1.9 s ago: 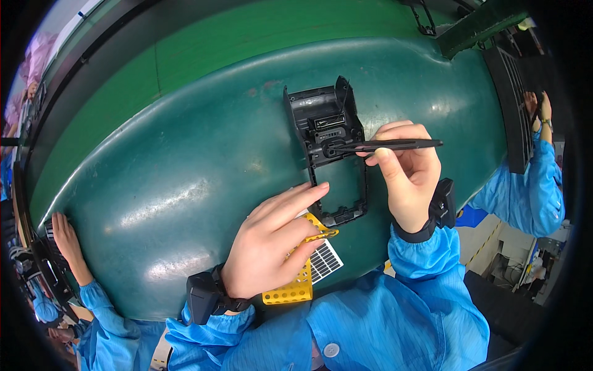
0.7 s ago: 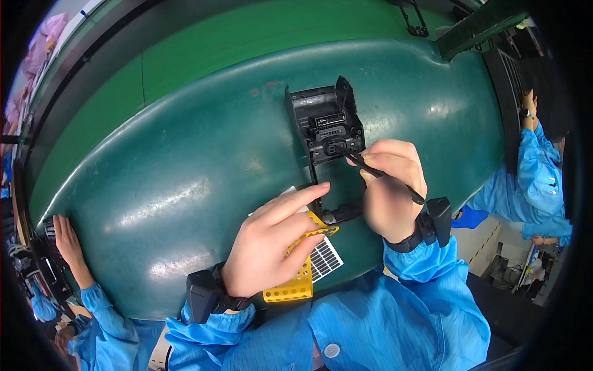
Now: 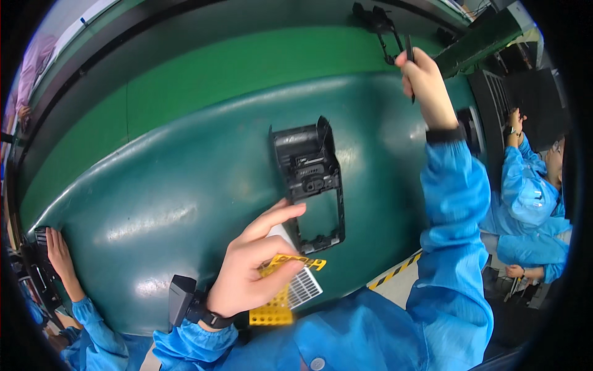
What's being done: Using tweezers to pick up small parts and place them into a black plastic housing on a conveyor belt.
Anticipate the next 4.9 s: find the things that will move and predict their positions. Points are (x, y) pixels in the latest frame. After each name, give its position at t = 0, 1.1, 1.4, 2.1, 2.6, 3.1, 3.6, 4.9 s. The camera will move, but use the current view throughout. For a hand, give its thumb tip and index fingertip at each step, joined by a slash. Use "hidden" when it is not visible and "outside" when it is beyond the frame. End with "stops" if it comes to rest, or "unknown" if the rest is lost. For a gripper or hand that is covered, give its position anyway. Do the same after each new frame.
black tweezers: (410, 67) (384, 181) (315, 243) (303, 248) (307, 243) (356, 166) (338, 172) (327, 202)
yellow perforated sticker sheet: (276, 292) (182, 296) (269, 305) (236, 343) (238, 342) (261, 321) (262, 292) (278, 269)
black plastic housing: (310, 184) (71, 267) (71, 267) (71, 267) (71, 267) (71, 267) (71, 267) hidden
left hand: (296, 263)/(296, 259) (167, 279)/(165, 282) (265, 311)/(260, 304) (265, 306)/(257, 303) (264, 304)/(259, 299) (294, 266)/(283, 265) (281, 249)/(275, 251) (257, 239)/(264, 227)
right hand: (403, 63)/(399, 62) (361, 190)/(354, 185) (316, 247)/(304, 240) (295, 255)/(291, 242) (303, 249)/(299, 236) (356, 171)/(353, 152) (332, 179)/(330, 162) (327, 209)/(325, 188)

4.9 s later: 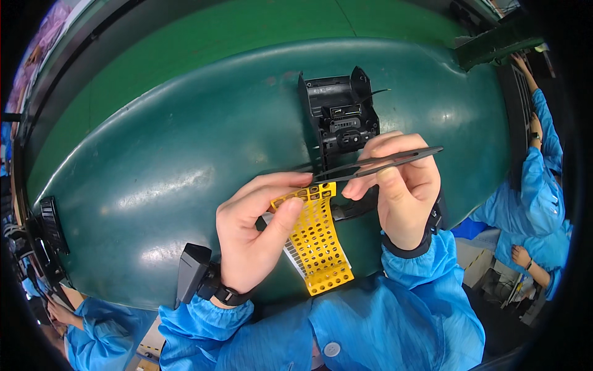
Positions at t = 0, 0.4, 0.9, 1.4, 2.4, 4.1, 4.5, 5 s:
black tweezers: (382, 163) (384, 163) (387, 161) (402, 128) (399, 127) hidden hidden hidden
yellow perforated sticker sheet: (317, 239) (319, 238) (321, 237) (316, 259) (312, 261) (303, 282) (323, 250) (281, 260)
black plastic housing: hidden hidden hidden hidden hidden (435, 2) (436, 10) (388, 13)
right hand: (382, 171)/(380, 147) (388, 169)/(381, 147) (388, 168)/(381, 146) (412, 127)/(405, 115) (404, 128)/(398, 115) (250, 112)/(248, 105) (433, 22)/(438, 19) (385, 13)/(406, 20)

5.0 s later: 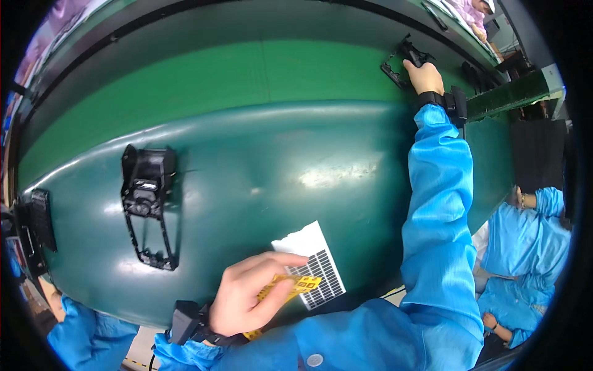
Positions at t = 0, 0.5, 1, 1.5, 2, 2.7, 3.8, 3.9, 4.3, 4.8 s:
black tweezers: hidden hidden (373, 251) (349, 247) (343, 248) (341, 248) (396, 200) (389, 205) (385, 212) (383, 215)
yellow perforated sticker sheet: (278, 295) (310, 313) (279, 327) (276, 320) (278, 315) (276, 313) (300, 318) (299, 320) (294, 321) (297, 317)
white sheet of black strips: (309, 265) (308, 255) (311, 253) (317, 253) (314, 254) (312, 255) (304, 262) stops
black plastic housing: (406, 63) (372, 172) (370, 191) (370, 191) (370, 191) (370, 191) (358, 201) (349, 204) (345, 206) (345, 207)
left hand: (287, 284)/(281, 286) (303, 314)/(299, 311) (290, 304)/(283, 304) (285, 295)/(277, 293) (282, 293)/(275, 290) (280, 285)/(277, 281) (334, 275)/(330, 271) (328, 279)/(324, 275) (326, 281)/(320, 277) unknown
right hand: (402, 61)/(422, 69) (382, 178)/(391, 173) (365, 251)/(338, 255) (336, 253)/(337, 238) (329, 252)/(331, 241) (325, 252)/(327, 242) (392, 205)/(394, 189) (383, 212)/(386, 194) (371, 219)/(377, 203) unknown

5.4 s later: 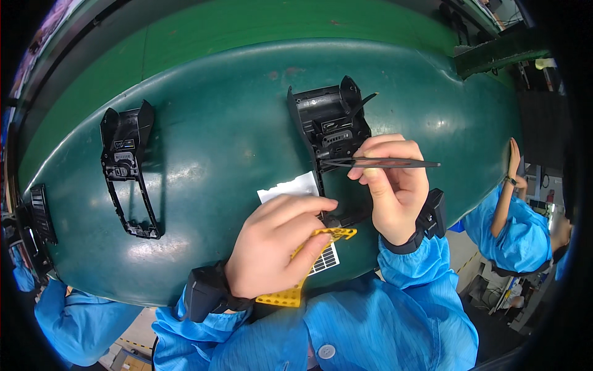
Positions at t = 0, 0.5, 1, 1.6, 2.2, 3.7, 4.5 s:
black tweezers: (382, 162) (379, 187) (376, 187) (394, 142) (391, 142) (311, 123) hidden
yellow perforated sticker sheet: (296, 278) (310, 248) (309, 246) (310, 263) (312, 262) (346, 290) (308, 248)
white sheet of black strips: (296, 223) (296, 223) (296, 223) (296, 223) (296, 223) (296, 231) (260, 184)
black plastic housing: (337, 150) (337, 150) (337, 150) (337, 150) (337, 150) (263, 129) (113, 166)
left hand: (323, 240)/(318, 234) (296, 210)/(300, 197) (295, 211)/(301, 196) (315, 228)/(319, 222) (314, 230)/(317, 222) (339, 287)/(344, 276) (312, 237)/(305, 238)
right hand: (366, 169)/(371, 150) (369, 199)/(372, 175) (369, 197)/(370, 175) (394, 148)/(391, 132) (386, 149)/(386, 131) (300, 144)/(320, 145) (435, 11)/(442, 12)

